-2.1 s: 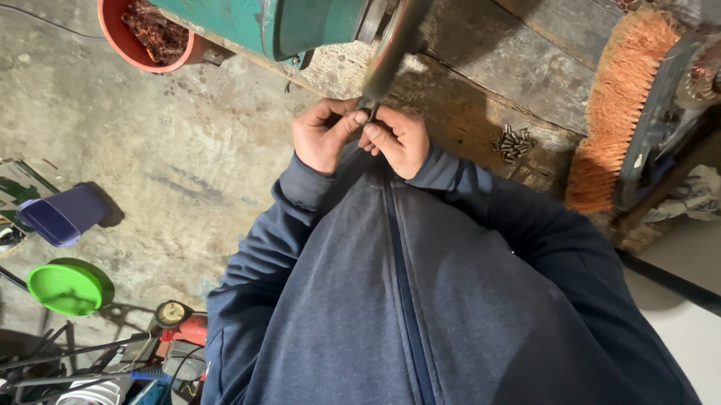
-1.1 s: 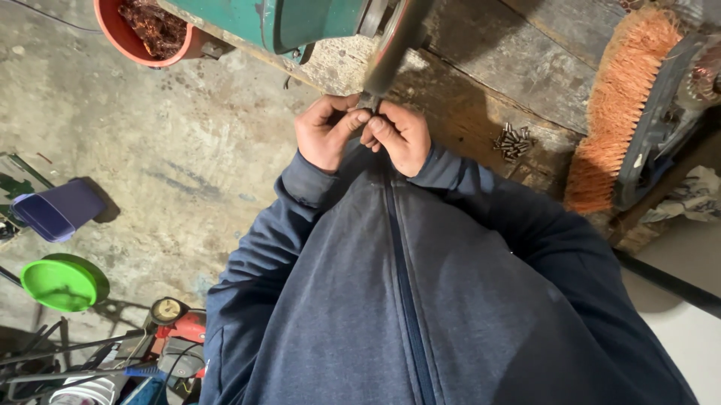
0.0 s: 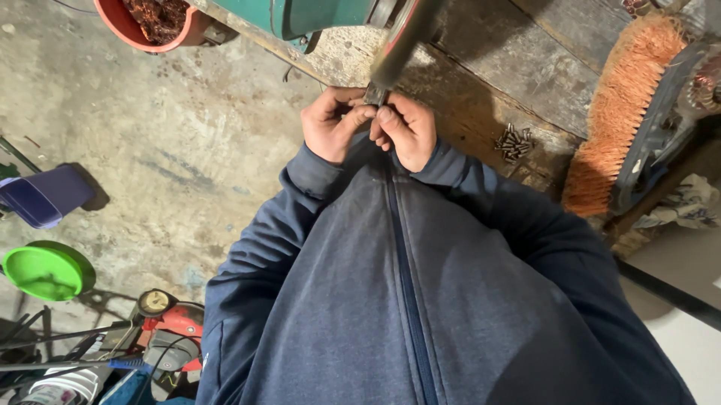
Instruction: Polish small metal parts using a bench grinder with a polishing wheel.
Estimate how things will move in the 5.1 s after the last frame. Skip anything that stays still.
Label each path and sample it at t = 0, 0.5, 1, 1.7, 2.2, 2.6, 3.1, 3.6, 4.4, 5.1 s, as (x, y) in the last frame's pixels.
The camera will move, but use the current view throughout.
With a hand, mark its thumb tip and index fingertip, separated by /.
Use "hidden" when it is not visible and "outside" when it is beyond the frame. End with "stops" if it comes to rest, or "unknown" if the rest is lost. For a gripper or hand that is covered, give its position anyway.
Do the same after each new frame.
steel bearing sleeve: (376, 96) (376, 94) (379, 98) (378, 94) (378, 98) (379, 95) (381, 92) (377, 98) (382, 89) (372, 79)
left hand: (368, 109)/(363, 95) (371, 100)/(362, 92) (367, 114)/(359, 95) (373, 100)/(354, 91) (370, 112)/(360, 98) (373, 109)/(364, 100) (376, 101)/(366, 98) (375, 119)/(359, 75) (381, 103)/(382, 81) (373, 93)/(368, 68)
right hand: (381, 111)/(364, 107) (384, 105)/(368, 106) (388, 109)/(373, 108) (385, 107)/(369, 105) (388, 111)/(374, 106) (389, 108)/(375, 108) (392, 103)/(386, 110) (396, 100)/(383, 106) (393, 97)/(386, 91) (383, 89)/(377, 82)

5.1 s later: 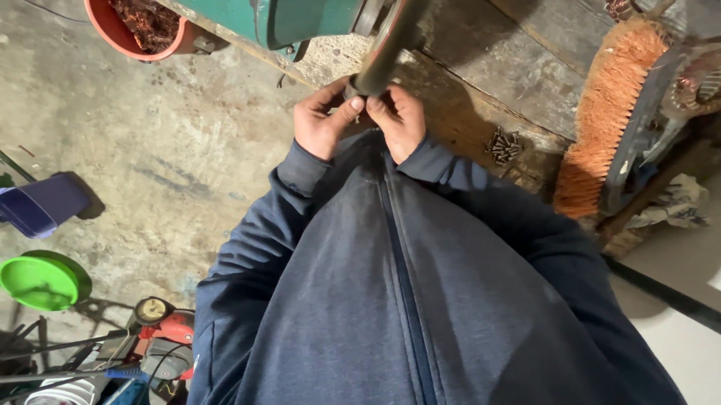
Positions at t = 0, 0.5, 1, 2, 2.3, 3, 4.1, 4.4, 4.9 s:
steel bearing sleeve: (358, 89) (357, 88) (366, 95) (365, 97) (353, 137) (347, 134) (362, 104) (353, 110) (343, 95)
left hand: (360, 102)/(355, 78) (360, 99)/(354, 78) (367, 106)/(361, 87) (366, 109)/(361, 87) (349, 156)/(342, 118) (346, 154)/(343, 127) (361, 118)/(362, 96) (352, 131)/(351, 100) (344, 111)/(338, 84)
right hand: (370, 98)/(363, 92) (372, 96)/(362, 94) (379, 101)/(366, 95) (376, 104)/(365, 94) (361, 148)/(361, 116) (355, 146)/(356, 114) (371, 113)/(362, 108) (361, 125)/(352, 114) (357, 108)/(346, 101)

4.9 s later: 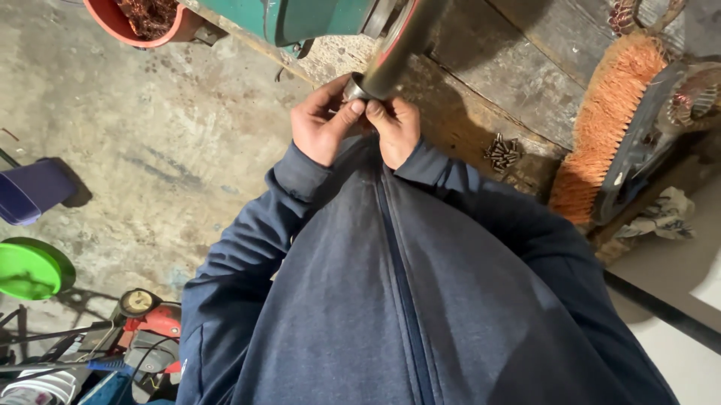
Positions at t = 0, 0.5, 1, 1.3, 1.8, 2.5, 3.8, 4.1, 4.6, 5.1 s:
steel bearing sleeve: (357, 89) (372, 100) (362, 95) (353, 89) (368, 97) (356, 83) (383, 93) (369, 99) (372, 114) (357, 113)
left hand: (358, 106)/(352, 77) (374, 113)/(369, 85) (364, 110)/(358, 82) (352, 104)/(348, 79) (369, 113)/(361, 83) (354, 97)/(351, 73) (380, 102)/(376, 84) (367, 112)/(367, 97) (367, 133)/(355, 104) (351, 129)/(349, 120)
right hand: (370, 103)/(359, 96) (383, 109)/(370, 105) (376, 105)/(364, 100) (367, 101)/(356, 94) (382, 108)/(368, 100) (369, 97)/(357, 91) (395, 102)/(379, 98) (384, 109)/(373, 103) (393, 110)/(369, 112) (362, 126)/(366, 97)

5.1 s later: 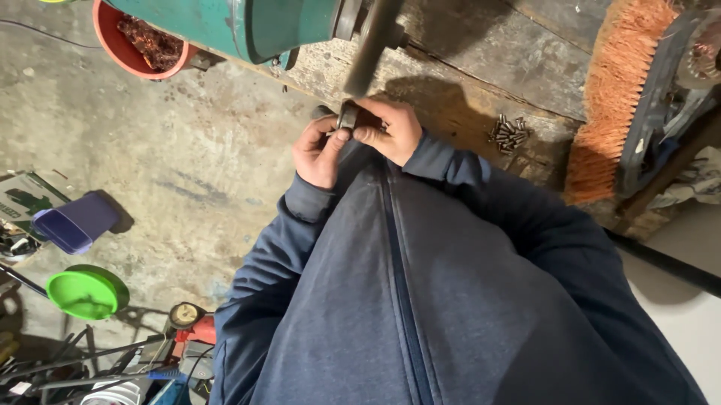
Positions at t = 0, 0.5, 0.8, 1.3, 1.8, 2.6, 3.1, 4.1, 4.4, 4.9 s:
steel bearing sleeve: (347, 117) (367, 113) (367, 110) (367, 111) (369, 112) (368, 112) (367, 108) (370, 112) (370, 108) (372, 101)
left hand: (345, 133)/(342, 124) (367, 135)/(363, 123) (369, 129)/(365, 117) (364, 127)/(364, 123) (375, 133)/(366, 125) (369, 130)/(368, 124) (373, 126)/(366, 114) (374, 133)/(365, 119) (373, 128)/(365, 113) (366, 116)/(365, 116)
right hand: (353, 129)/(353, 100) (380, 103)/(379, 98) (378, 102)/(379, 106) (381, 106)/(379, 109) (381, 104)/(381, 101) (379, 105)/(380, 96) (378, 100)/(387, 106) (382, 105)/(383, 102) (381, 101)/(383, 103) (385, 98)/(378, 109)

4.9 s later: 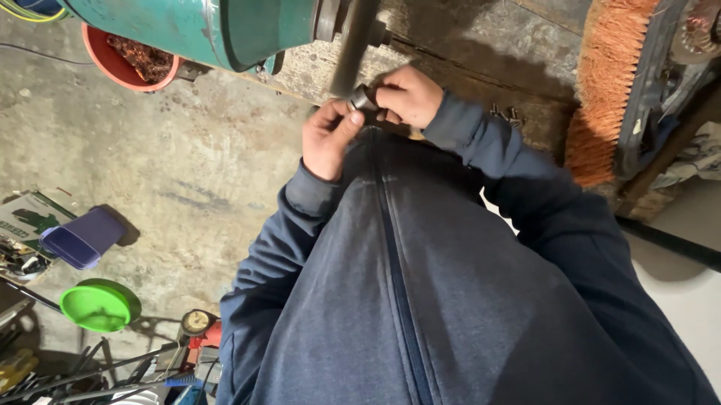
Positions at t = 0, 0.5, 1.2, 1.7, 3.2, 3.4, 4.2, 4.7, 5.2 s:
steel bearing sleeve: (363, 100) (360, 104) (361, 104) (359, 97) (500, 106) (529, 104) (519, 97) stops
dark narrow metal ring: hidden hidden hidden hidden hidden hidden hidden (432, 103) (395, 83)
left hand: (358, 116)/(358, 116) (361, 121)/(356, 117) (366, 124)/(359, 113) (357, 112)/(356, 110) (453, 130)/(457, 110) (478, 124)/(494, 86) (470, 129)/(445, 137) (429, 126)/(421, 102) (401, 104)/(395, 94)
right hand: (376, 96)/(370, 107) (371, 97)/(372, 98) (372, 98)/(369, 93) (372, 94)/(375, 107) (487, 115)/(500, 92) (506, 125)/(532, 83) (706, 95)/(713, 93) (442, 100)/(449, 86) (404, 75)/(400, 83)

